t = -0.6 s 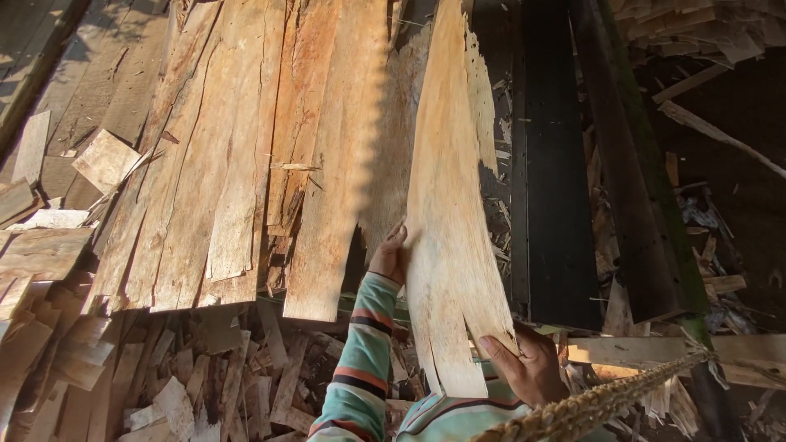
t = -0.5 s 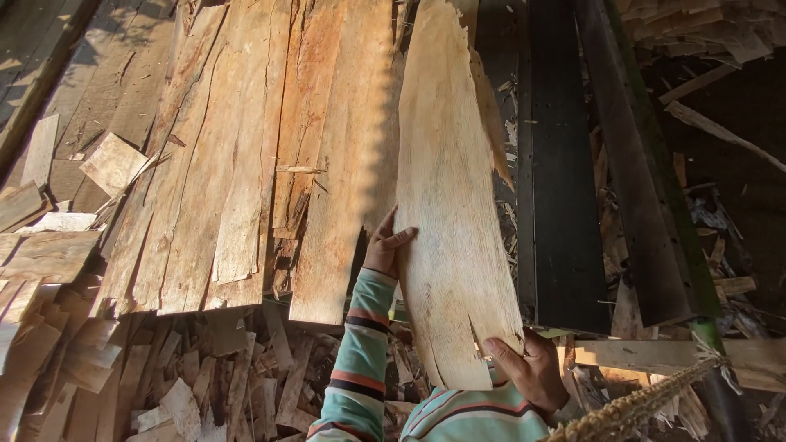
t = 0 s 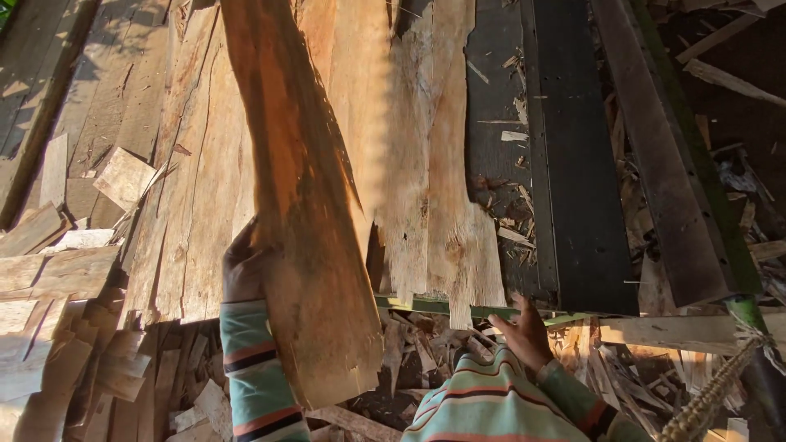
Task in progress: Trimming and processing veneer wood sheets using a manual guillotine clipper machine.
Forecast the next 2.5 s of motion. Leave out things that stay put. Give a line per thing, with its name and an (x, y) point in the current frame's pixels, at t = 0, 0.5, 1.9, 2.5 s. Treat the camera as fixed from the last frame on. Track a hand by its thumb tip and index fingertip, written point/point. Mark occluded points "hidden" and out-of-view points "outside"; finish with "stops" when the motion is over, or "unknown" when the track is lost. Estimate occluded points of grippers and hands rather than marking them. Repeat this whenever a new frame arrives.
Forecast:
long pale tapered veneer sheet: (305, 209) (272, 193) stops
wide forked veneer sheet with jagged edges: (403, 157) (403, 157) (576, 212) (564, 218)
left hand: (275, 247)/(262, 214) (362, 265)/(344, 243) (458, 287)/(457, 279) (456, 289)/(454, 281)
right hand: (484, 322)/(504, 295) (490, 287)/(494, 295) (676, 365)/(675, 360) (653, 369)/(652, 357)

